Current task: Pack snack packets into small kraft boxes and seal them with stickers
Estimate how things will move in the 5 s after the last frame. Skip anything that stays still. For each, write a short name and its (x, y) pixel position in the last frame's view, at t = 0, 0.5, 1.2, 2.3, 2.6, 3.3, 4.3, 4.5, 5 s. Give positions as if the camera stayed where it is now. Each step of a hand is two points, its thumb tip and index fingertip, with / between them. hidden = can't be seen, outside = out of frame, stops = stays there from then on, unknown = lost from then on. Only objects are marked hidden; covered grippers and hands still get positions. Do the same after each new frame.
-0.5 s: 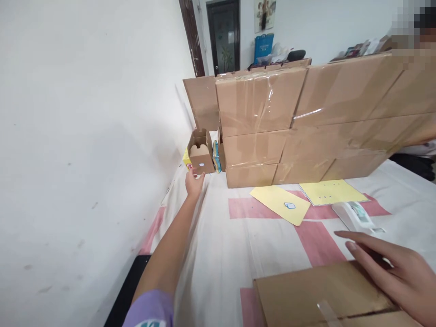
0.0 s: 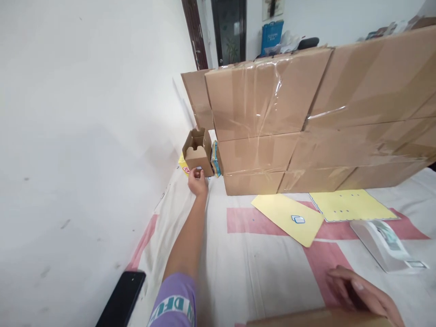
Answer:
blue-edged white sticker: (199, 169) (199, 169) (199, 169) (199, 167) (199, 168) outside hidden hidden hidden
left hand: (201, 170)/(196, 168) (204, 168)/(194, 166) (204, 168)/(194, 166) (201, 168)/(194, 167) (201, 166)/(196, 166) outside unknown
right hand: (348, 276)/(330, 274) (344, 275)/(324, 277) (342, 274)/(325, 277) (339, 273)/(325, 280) unknown

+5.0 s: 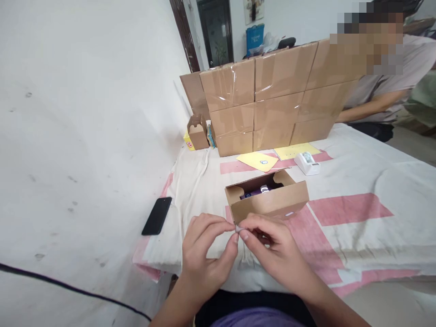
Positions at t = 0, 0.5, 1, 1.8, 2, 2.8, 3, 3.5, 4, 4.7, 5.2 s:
kraft box with clear tape: (266, 197) (266, 197) (266, 197) (266, 197) (266, 197) (271, 196) (271, 197) (270, 200) (275, 197) (277, 198) (274, 199)
blue-edged white sticker: (238, 229) (239, 230) (239, 230) (259, 236) (263, 238) (319, 213) (312, 209) (314, 196) (306, 162) (306, 170) (301, 171)
left hand: (232, 235)/(236, 231) (235, 230)/(238, 233) (232, 226)/(235, 235) (238, 228)/(242, 233) (254, 241)/(257, 244) (262, 210)/(254, 179) (256, 209)/(253, 181) (253, 215)/(253, 187) (255, 198)/(255, 180) (255, 187)/(257, 179) (254, 188)/(257, 181)
right hand: (240, 231)/(236, 241) (241, 231)/(237, 241) (242, 232)/(240, 243) (257, 230)/(255, 239) (264, 228)/(268, 251) (318, 210)/(325, 225) (311, 206)/(316, 220) (310, 199)/(314, 204) (298, 173)/(300, 168) (306, 180)/(301, 174) (299, 182)/(296, 175)

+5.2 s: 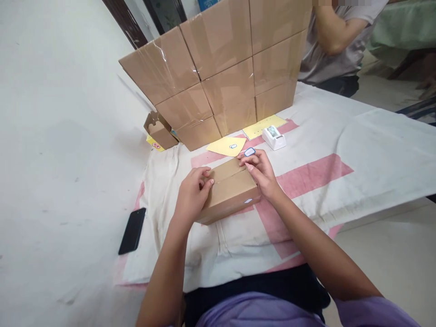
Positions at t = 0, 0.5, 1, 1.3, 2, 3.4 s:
kraft box with clear tape: (228, 189) (228, 189) (226, 188) (224, 188) (213, 177) (210, 182)
blue-edged white sticker: (249, 152) (249, 152) (250, 152) (250, 153) (243, 166) (237, 175)
left hand: (210, 181)/(212, 172) (211, 182)/(212, 185) (224, 204)/(217, 187) (224, 203)/(217, 187) (205, 198)/(205, 181) (197, 202)/(200, 179)
right hand: (248, 164)/(248, 156) (247, 165)/(249, 157) (247, 164)/(249, 157) (247, 164)/(250, 157) (242, 164)/(244, 171) (233, 174)/(242, 181)

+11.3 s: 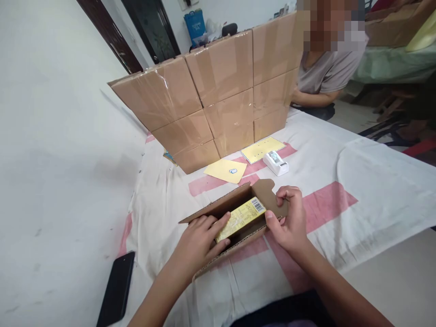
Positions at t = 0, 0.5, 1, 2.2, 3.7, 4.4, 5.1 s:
small kraft box: (235, 229) (228, 234) (227, 213) (225, 222) (221, 225) stops
yellow snack pack: (240, 218) (223, 209) (223, 209) (223, 209) hidden hidden hidden
left hand: (224, 237)/(230, 214) (180, 260)/(198, 234) (197, 231)/(199, 213) (227, 242)/(225, 227) (222, 237)/(220, 224) (235, 229)/(228, 209) (235, 233)/(227, 213)
right hand: (267, 209)/(278, 199) (271, 248)/(249, 221) (255, 219)/(251, 196) (258, 226)/(254, 208) (245, 210)/(238, 207) (285, 159)/(283, 161) (274, 156)/(279, 155)

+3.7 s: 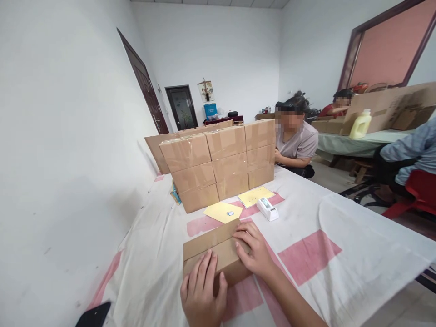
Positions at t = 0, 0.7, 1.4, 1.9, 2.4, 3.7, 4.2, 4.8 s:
left hand: (216, 273)/(216, 255) (229, 263)/(224, 240) (228, 267)/(222, 244) (229, 269)/(223, 246) (229, 265)/(222, 244) (230, 266)/(222, 241) stops
right hand: (238, 242)/(232, 238) (272, 204)/(271, 206) (265, 202)/(269, 202) stops

